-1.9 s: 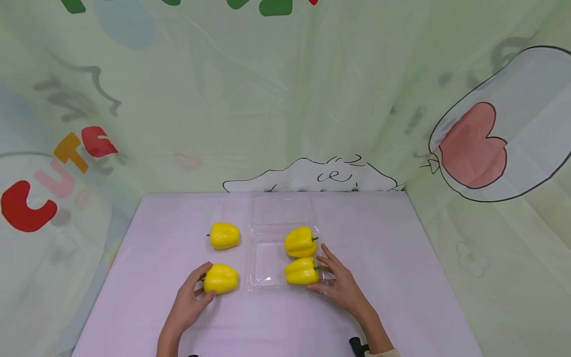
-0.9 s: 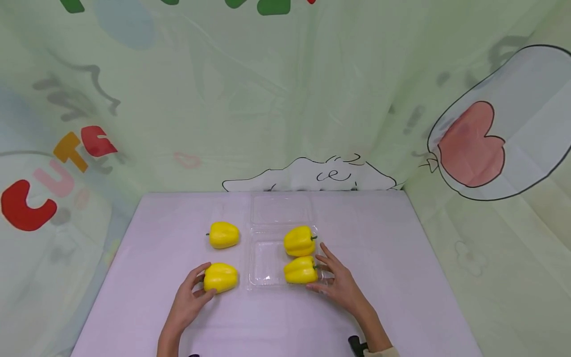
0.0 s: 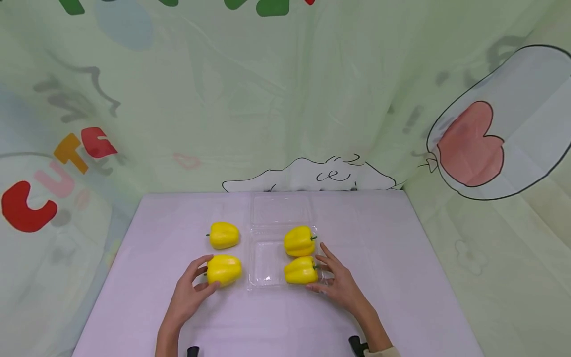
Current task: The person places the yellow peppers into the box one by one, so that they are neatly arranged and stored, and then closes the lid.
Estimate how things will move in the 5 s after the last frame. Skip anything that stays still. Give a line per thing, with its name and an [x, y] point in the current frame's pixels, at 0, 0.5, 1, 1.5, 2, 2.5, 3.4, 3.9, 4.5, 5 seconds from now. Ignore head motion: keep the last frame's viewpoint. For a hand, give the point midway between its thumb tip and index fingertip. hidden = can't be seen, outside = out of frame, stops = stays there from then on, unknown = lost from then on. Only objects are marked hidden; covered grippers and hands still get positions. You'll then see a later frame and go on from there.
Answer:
yellow bell pepper: [225, 270] [236, 263] [254, 264] [265, 266] [266, 267] stops
left hand: [231, 267] [243, 262] [262, 263] [272, 264] [274, 266] [275, 267] stops

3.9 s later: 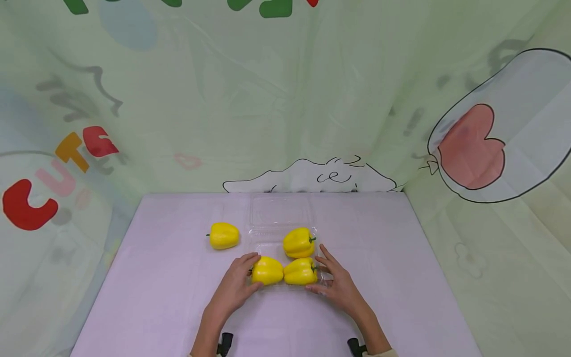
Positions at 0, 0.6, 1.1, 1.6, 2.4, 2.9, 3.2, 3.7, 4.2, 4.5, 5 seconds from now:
left hand: [276, 270] [277, 270] [277, 270] [277, 271] [277, 270] [266, 263] [252, 253] [228, 242] [224, 234] [227, 233] [230, 232]

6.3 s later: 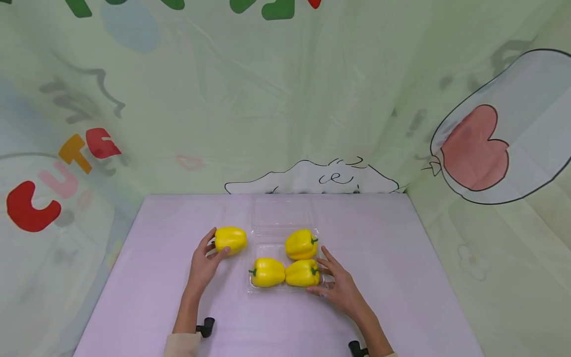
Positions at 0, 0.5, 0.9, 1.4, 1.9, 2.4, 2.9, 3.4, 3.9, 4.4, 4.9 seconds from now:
yellow bell pepper: [230, 241] [243, 238] [254, 240] [262, 240] [266, 240] [268, 242] [268, 244] stops
left hand: [236, 237] [248, 235] [260, 238] [269, 238] [273, 238] [276, 239] [277, 241] stops

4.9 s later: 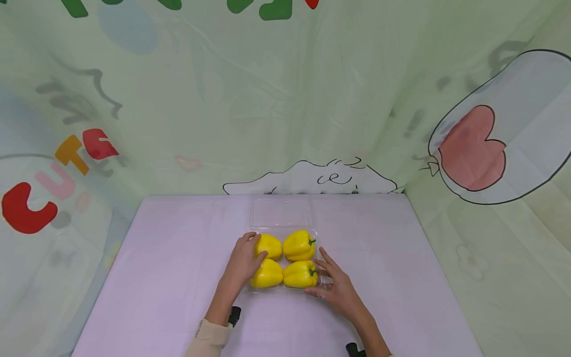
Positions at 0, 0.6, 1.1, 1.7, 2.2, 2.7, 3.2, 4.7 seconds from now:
clear plastic clamshell box lid: [281, 212] [281, 212] [281, 212] [281, 212] [281, 212] [282, 211] [282, 211] [284, 232]
left hand: [277, 243] [278, 244] [277, 244] [262, 231] [261, 220] [263, 219] [263, 219] [258, 235]

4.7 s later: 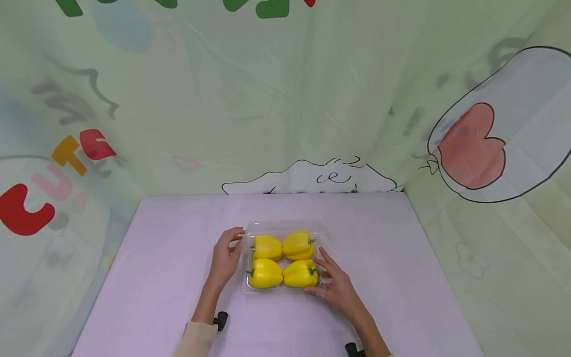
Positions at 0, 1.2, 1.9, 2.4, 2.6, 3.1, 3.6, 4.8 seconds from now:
clear plastic clamshell box lid: [283, 232] [283, 259] stops
left hand: [257, 235] [262, 277] [259, 277] [259, 277] [258, 276] [259, 278] [259, 278] [253, 273]
right hand: [320, 272] [320, 273] [329, 272] [331, 273] [336, 272] stops

